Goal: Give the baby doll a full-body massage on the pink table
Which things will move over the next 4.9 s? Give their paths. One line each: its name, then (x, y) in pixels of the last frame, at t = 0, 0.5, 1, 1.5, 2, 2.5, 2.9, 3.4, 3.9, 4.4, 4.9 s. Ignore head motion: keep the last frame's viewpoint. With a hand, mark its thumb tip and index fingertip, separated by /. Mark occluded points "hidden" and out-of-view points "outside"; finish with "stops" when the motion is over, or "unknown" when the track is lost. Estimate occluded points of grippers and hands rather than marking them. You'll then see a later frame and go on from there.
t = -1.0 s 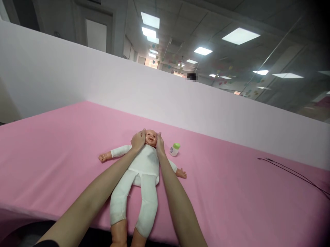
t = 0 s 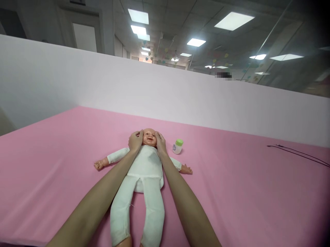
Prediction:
left hand: (143, 130)/(144, 134) (143, 131)/(144, 136) (144, 131)/(144, 134) (143, 132)/(146, 135) (145, 141)/(144, 134) (147, 143)/(144, 134) (141, 139)/(144, 134) (132, 151)/(137, 145) (111, 156)/(107, 157) (112, 142)/(109, 145) (131, 153)/(136, 152)
right hand: (155, 132)/(154, 132) (156, 132)/(153, 133) (155, 132)/(153, 133) (159, 134)/(154, 134) (155, 142)/(156, 136) (150, 145)/(155, 136) (158, 141)/(155, 136) (157, 150)/(157, 149) (179, 159)/(181, 165) (178, 156)/(183, 158) (161, 161)/(156, 155)

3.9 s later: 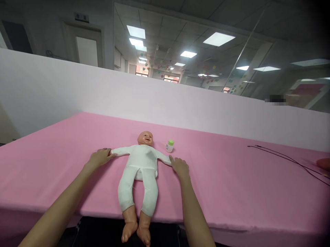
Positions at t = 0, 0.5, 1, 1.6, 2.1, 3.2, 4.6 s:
left hand: (116, 154)/(111, 155) (117, 142)/(114, 144) (132, 150)/(136, 149) (122, 143)/(120, 146) (131, 152)/(137, 151) (129, 148)/(130, 145) (119, 143)/(108, 138)
right hand: (170, 156)/(172, 161) (169, 153)/(174, 155) (156, 156)/(152, 152) (167, 150)/(168, 152) (157, 160)/(151, 155) (158, 154)/(159, 149) (174, 149)/(175, 149)

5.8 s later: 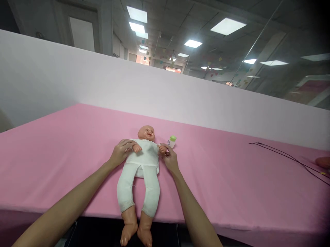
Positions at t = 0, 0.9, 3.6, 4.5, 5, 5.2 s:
left hand: (131, 147)/(136, 144) (132, 148)/(136, 148) (138, 140)/(162, 137) (135, 149)/(129, 143) (146, 148)/(140, 141) (129, 151)/(124, 142)
right hand: (161, 152)/(160, 145) (157, 156)/(154, 151) (139, 156)/(144, 136) (157, 154)/(161, 150) (150, 149)/(152, 145) (158, 153)/(160, 151)

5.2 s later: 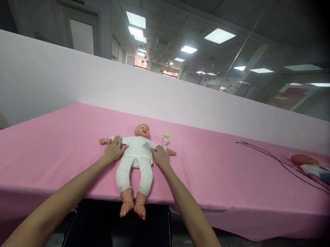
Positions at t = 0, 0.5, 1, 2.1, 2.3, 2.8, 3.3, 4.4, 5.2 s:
left hand: (127, 146)/(123, 139) (110, 143)/(106, 143) unknown
right hand: (153, 148)/(155, 148) (168, 151)/(172, 153) (157, 140)/(159, 138) (156, 153)/(155, 149) (155, 142)/(155, 143) (154, 144)/(154, 142) (155, 147)/(155, 144) (154, 148)/(154, 145) (155, 150)/(156, 147)

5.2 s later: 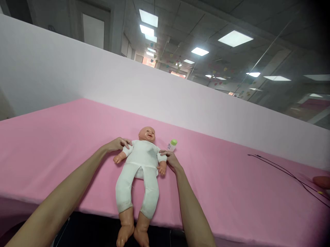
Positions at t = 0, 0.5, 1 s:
left hand: (126, 151)/(127, 149) (135, 138)/(129, 145) (127, 151)/(130, 149)
right hand: (161, 157)/(161, 154) (160, 147)/(161, 154) (160, 156)/(160, 153)

